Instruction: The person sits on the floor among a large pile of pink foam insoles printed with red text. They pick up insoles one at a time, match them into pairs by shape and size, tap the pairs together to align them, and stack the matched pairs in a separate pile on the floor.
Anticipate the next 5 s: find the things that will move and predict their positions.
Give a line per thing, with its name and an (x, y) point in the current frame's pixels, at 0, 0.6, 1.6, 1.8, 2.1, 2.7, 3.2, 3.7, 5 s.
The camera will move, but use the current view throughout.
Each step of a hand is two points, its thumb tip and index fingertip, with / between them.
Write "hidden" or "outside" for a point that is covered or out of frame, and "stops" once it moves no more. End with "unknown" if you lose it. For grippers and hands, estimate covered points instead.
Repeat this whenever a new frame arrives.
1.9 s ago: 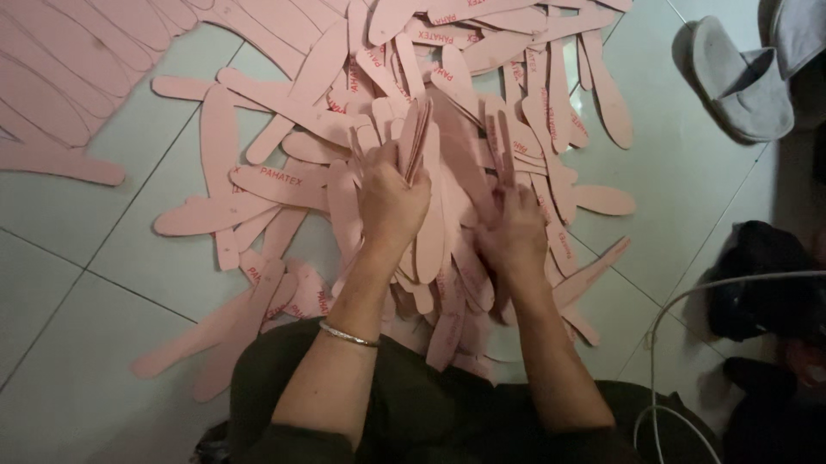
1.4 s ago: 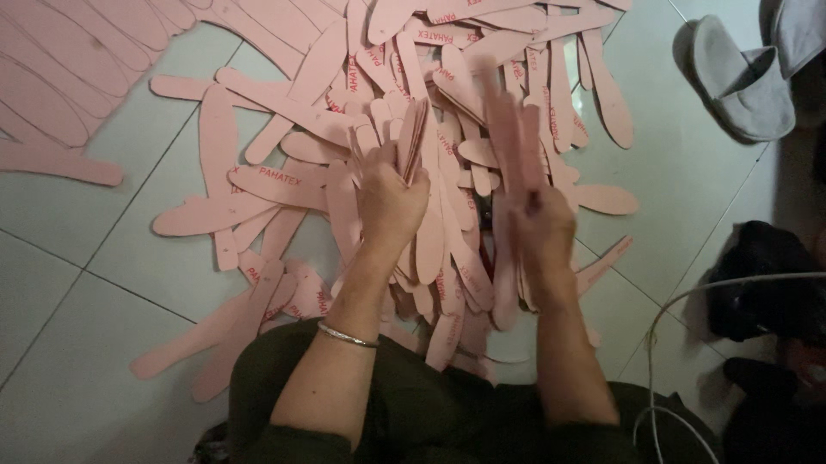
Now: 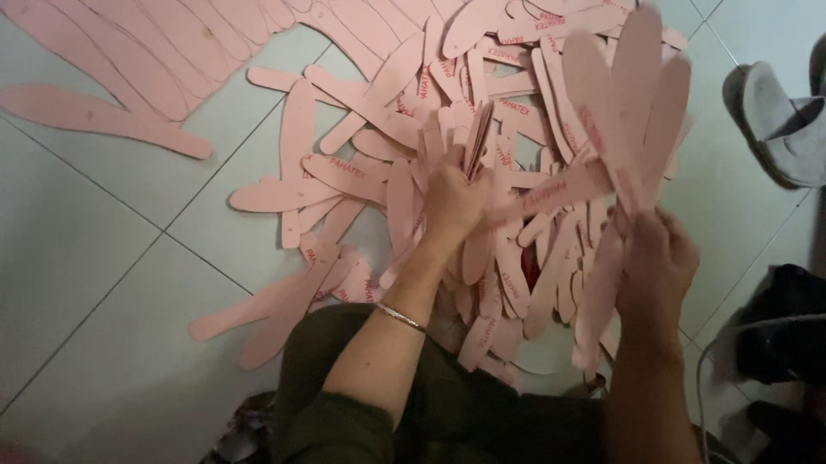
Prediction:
stack of pink insoles: (475, 155) (484, 167) (471, 162) (467, 156) (461, 146) (413, 129) (390, 125) (373, 120) (370, 104)
left hand: (485, 169)/(476, 160) (497, 182)/(490, 168) (487, 174)/(483, 165) (483, 168)/(477, 157) (480, 155)/(475, 141) (448, 121)/(436, 102) (428, 114)/(419, 95) (409, 108)/(400, 88) (406, 92)/(394, 72)
right hand: (648, 218)/(629, 211) (544, 250)/(568, 224) (559, 234)/(578, 212) (480, 273)/(503, 220) (467, 288)/(474, 229) (487, 266)/(506, 203) (470, 270)/(472, 218) (513, 249)/(508, 211) (489, 246)/(514, 192)

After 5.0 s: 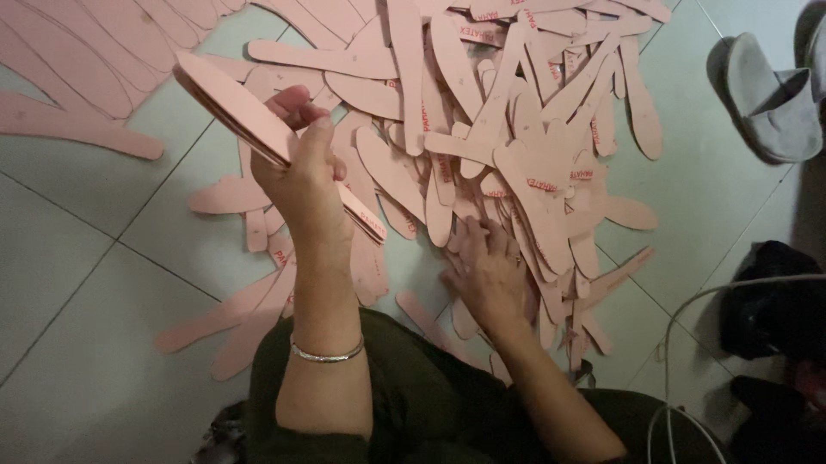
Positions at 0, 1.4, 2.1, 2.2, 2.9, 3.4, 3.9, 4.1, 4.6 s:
stack of pink insoles: (276, 139) (280, 142) (279, 148) (277, 147) (283, 154) (404, 186) (467, 206) (468, 206) (471, 213)
pink foam insole: hidden hidden hidden hidden hidden hidden (521, 251) (530, 234) (536, 223)
left hand: (322, 122)/(304, 98) (326, 124)/(311, 103) (322, 129)/(304, 108) (322, 128)/(305, 107) (327, 140)/(310, 118) (433, 170)/(444, 164) (502, 211)/(495, 214) (505, 207)/(496, 207) (503, 216)/(493, 207)
right hand: (446, 274)/(471, 217) (497, 271)/(499, 247) (538, 241)/(577, 195) (514, 242)/(546, 198) (433, 115)/(448, 86) (555, 261)/(557, 280) (515, 276)/(539, 238) (541, 263)/(560, 235) (558, 248)/(577, 222)

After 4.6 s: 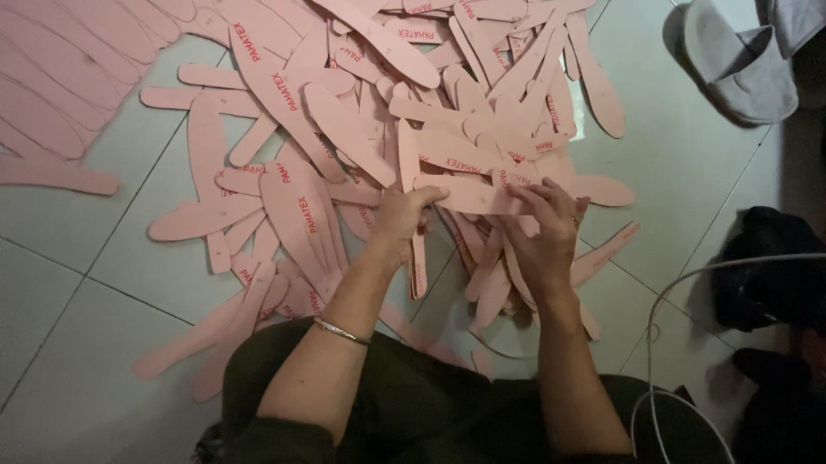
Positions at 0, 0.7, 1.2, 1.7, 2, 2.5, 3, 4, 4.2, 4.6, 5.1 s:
stack of pink insoles: (412, 193) (447, 201) (442, 198) (152, 183) outside outside outside outside outside outside outside
bundle of pink insoles: (305, 229) (305, 229) (305, 229) (289, 233) (279, 235) (234, 313) (263, 302) (241, 274) (240, 277) (251, 305) (339, 275)
left hand: (442, 192)/(434, 185) (442, 188)/(476, 196) (459, 190)/(466, 189) (177, 162)/(223, 155) outside outside outside outside outside outside outside
right hand: (498, 218)/(511, 189) (468, 233)/(471, 211) (445, 246)/(450, 213) (318, 299)/(340, 257) (264, 283)/(278, 254) (189, 341)/(181, 324) (231, 316)/(225, 305) (231, 294)/(224, 259) (224, 313)/(230, 288) (228, 338)/(236, 320) (266, 352)/(267, 299)

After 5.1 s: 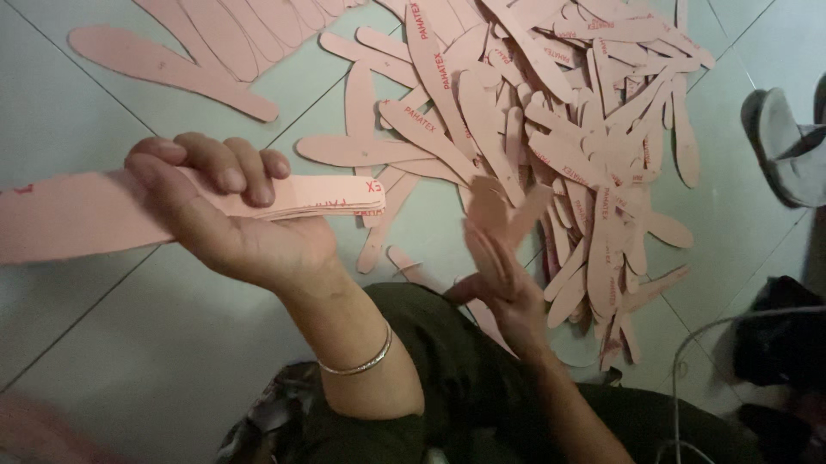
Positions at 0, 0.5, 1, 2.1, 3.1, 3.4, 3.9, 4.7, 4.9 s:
stack of pink insoles: (174, 209) (167, 188) (163, 188) (419, 122) (517, 139) (527, 140) (549, 156) (531, 138) (525, 135)
bundle of pink insoles: (497, 245) (566, 259) (598, 271) hidden hidden hidden hidden hidden hidden
heap of pink insoles: (555, 148) (555, 148) (555, 148) (555, 148) (555, 148) (556, 171) (581, 169) (641, 174) (638, 154)
plain pink foam insole: hidden hidden hidden hidden hidden hidden (731, 166) (803, 161) (786, 187)
left hand: (144, 170)/(194, 171) (158, 148)/(202, 152) (171, 154)/(215, 157) (445, 91)/(447, 96) (540, 118)/(534, 120) (554, 129)/(548, 128) (577, 161)/(568, 160) (558, 137)/(550, 131) (553, 132)/(549, 123)
right hand: (472, 287)/(482, 243) (525, 302)/(522, 300) (550, 308)/(555, 314) (530, 279)/(525, 231) (564, 261)/(571, 234) (621, 233)/(667, 218) (621, 232)/(653, 202) (684, 228)/(720, 199) (656, 227)/(677, 204)

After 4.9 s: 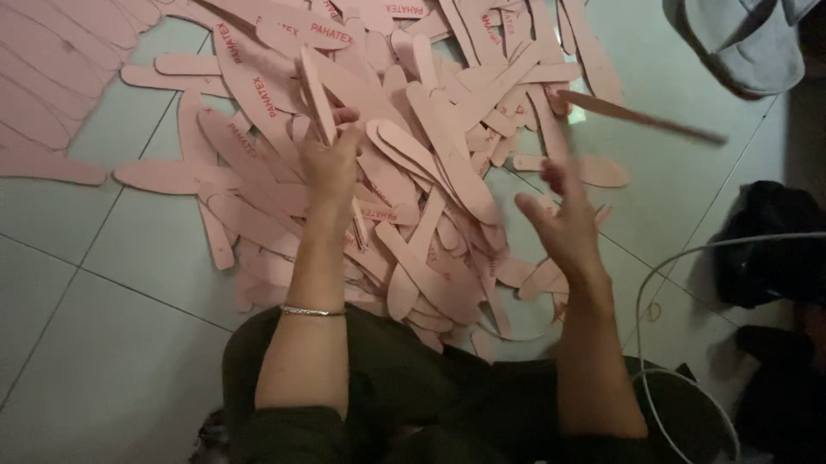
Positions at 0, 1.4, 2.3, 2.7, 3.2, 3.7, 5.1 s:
stack of pink insoles: (328, 137) (313, 130) (407, 143) (422, 154) (390, 162) (364, 148) (354, 130)
plain pink foam insole: (641, 119) (617, 123) stops
pink insole with red text: hidden hidden (464, 229) (443, 195) (435, 175) (427, 162) (439, 148)
left hand: (359, 124)/(355, 113) (344, 121)/(336, 108) (442, 154)/(435, 142) (449, 177)/(444, 154) (429, 150)/(426, 146) (393, 129)/(389, 123) (375, 120)/(402, 120)
right hand: (515, 199)/(541, 163) (485, 216)/(498, 184) (548, 175)/(545, 179) (530, 179)/(505, 167) (453, 207)/(453, 184) (472, 194)/(445, 203) (482, 191)/(481, 180)

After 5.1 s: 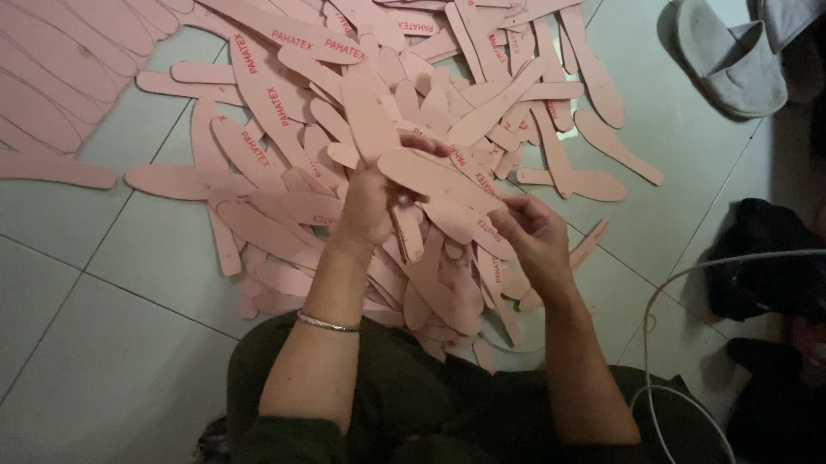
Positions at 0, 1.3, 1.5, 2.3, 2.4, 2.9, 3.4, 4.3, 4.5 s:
stack of pink insoles: (382, 157) (350, 158) (349, 157) (423, 180) (422, 179) (387, 155) (372, 156) (374, 146) (373, 144)
pink insole with red text: (458, 174) (436, 156) hidden hidden hidden hidden hidden hidden hidden
pink foam insole: hidden hidden (515, 179) (483, 224) (477, 238) (440, 193) (426, 192) (405, 214) (405, 214)
left hand: (402, 149)/(427, 149) (373, 129)/(377, 126) (379, 137)/(382, 131) (462, 190)/(456, 181) (460, 188)/(458, 183) (422, 159)/(418, 156) (406, 154)/(402, 153) (398, 154)/(384, 134) (396, 156)/(384, 133)
right hand: (496, 214)/(493, 203) (471, 241)/(481, 218) (503, 208)/(510, 198) (496, 207)/(458, 223) (492, 210)/(450, 224) (486, 225)/(484, 230) (468, 244)/(483, 236) (485, 214)/(512, 188) (488, 218)/(511, 199)

